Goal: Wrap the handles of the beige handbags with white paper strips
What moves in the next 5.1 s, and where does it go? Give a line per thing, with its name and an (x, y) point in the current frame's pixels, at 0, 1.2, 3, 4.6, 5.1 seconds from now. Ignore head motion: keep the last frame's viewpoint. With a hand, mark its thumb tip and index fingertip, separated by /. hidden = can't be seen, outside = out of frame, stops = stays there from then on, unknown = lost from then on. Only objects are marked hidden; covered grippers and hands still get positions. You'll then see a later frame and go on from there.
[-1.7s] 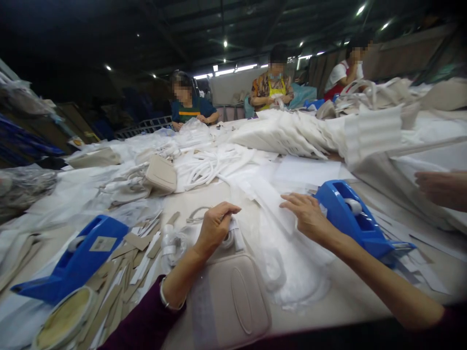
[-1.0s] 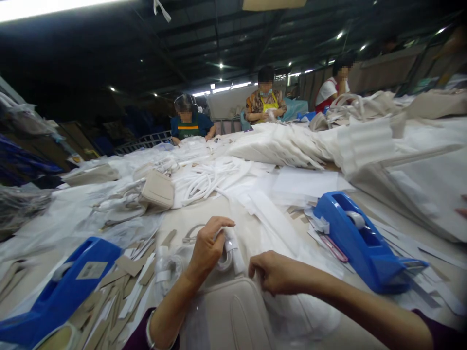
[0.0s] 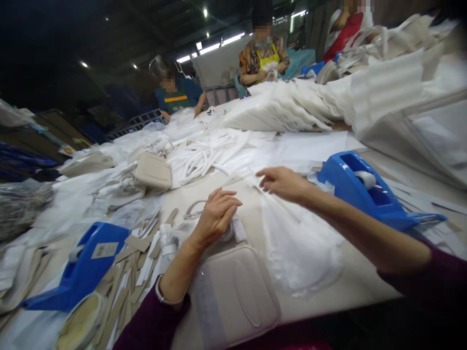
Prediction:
beige handbag: (232, 290) (233, 291) (229, 289) (190, 253) (225, 293)
white paper wrapping strip: hidden hidden (304, 235) hidden (263, 261)
left hand: (236, 208)/(246, 208) (255, 240)/(255, 248) (247, 234)/(238, 246) (227, 233)/(222, 241) (247, 237)/(248, 243)
right hand: (268, 187)/(258, 175) (267, 274)/(256, 260) (282, 207)/(285, 209) unknown

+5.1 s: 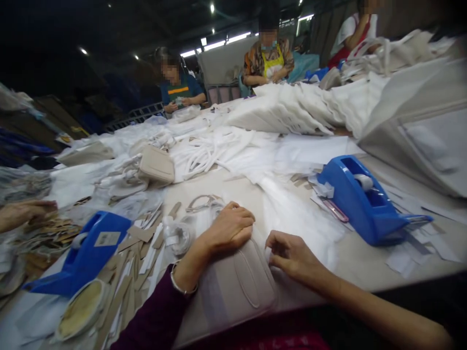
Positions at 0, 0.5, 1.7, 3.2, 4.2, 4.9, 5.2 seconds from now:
beige handbag: (230, 280) (228, 280) (229, 271) (247, 273) (235, 275) (223, 287) (217, 291)
white paper wrapping strip: (266, 253) (258, 241) (246, 233) (261, 246) (257, 246) (242, 233) (237, 229)
left hand: (252, 229)/(251, 236) (253, 227)/(254, 236) (250, 238)/(247, 242) (270, 254)/(258, 247) (255, 223)/(251, 233) (255, 233)/(249, 234) (224, 210)/(237, 200)
right hand: (272, 258)/(271, 256) (262, 254)/(267, 250) (261, 262)/(263, 273) (264, 255)/(266, 249) (254, 262)/(245, 242) (235, 237)/(252, 208) (234, 242)/(240, 218)

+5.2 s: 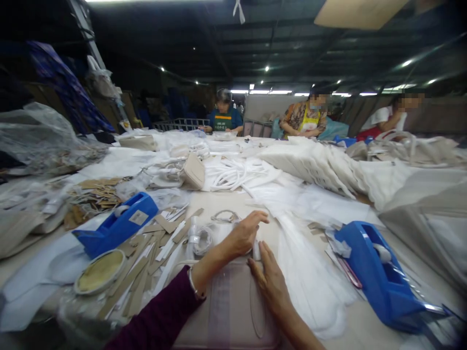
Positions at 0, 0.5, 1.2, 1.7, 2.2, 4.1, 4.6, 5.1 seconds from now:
beige handbag: (230, 299) (222, 302) (206, 273) (205, 276) (204, 269) hidden (219, 273) (204, 273)
white paper wrapping strip: hidden hidden hidden hidden hidden (262, 171) (149, 296) (152, 301)
left hand: (256, 229)/(269, 224) (190, 288)/(182, 255) (209, 275)/(196, 243) (191, 278)/(192, 257) (196, 268)/(192, 243) (253, 171)/(259, 171) (161, 271)/(166, 276) (163, 285)/(156, 261)
right hand: (252, 260)/(260, 241) (253, 259)/(255, 244) (190, 230)/(185, 226) (185, 247)/(196, 252) (184, 242)/(194, 249) unknown

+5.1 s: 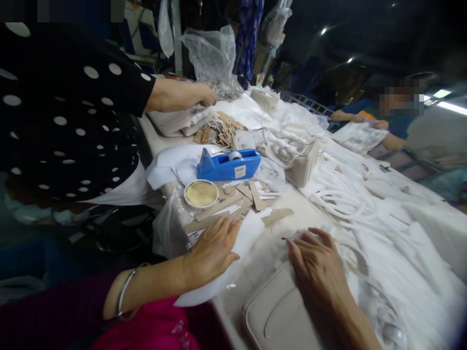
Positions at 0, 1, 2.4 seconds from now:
beige handbag: (296, 311) (299, 316) (301, 330)
white paper wrapping strip: (223, 261) (248, 282) (274, 262)
left hand: (236, 255)/(242, 227) (281, 267)/(291, 245) (263, 275)/(264, 269)
right hand: (290, 242)/(291, 262) (300, 248)/(301, 268) (292, 253)/(292, 267)

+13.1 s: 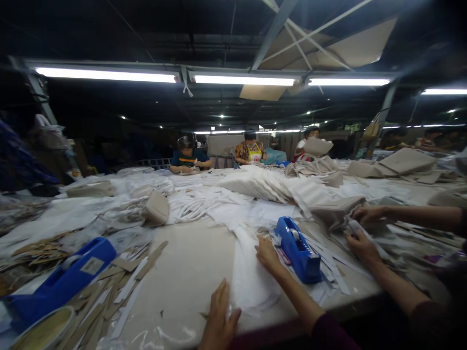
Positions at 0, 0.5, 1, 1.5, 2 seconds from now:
stack of white paper strips: (252, 272) (259, 268) (263, 261) (270, 264) (270, 263)
left hand: (233, 311)/(230, 287) (261, 285)/(244, 267) (275, 290)/(263, 268) (268, 289)/(259, 274) (268, 291)/(260, 275)
right hand: (259, 248)/(257, 238) (257, 254)/(260, 241) (264, 262)/(260, 249) (274, 241)/(278, 243) (273, 233)/(279, 241)

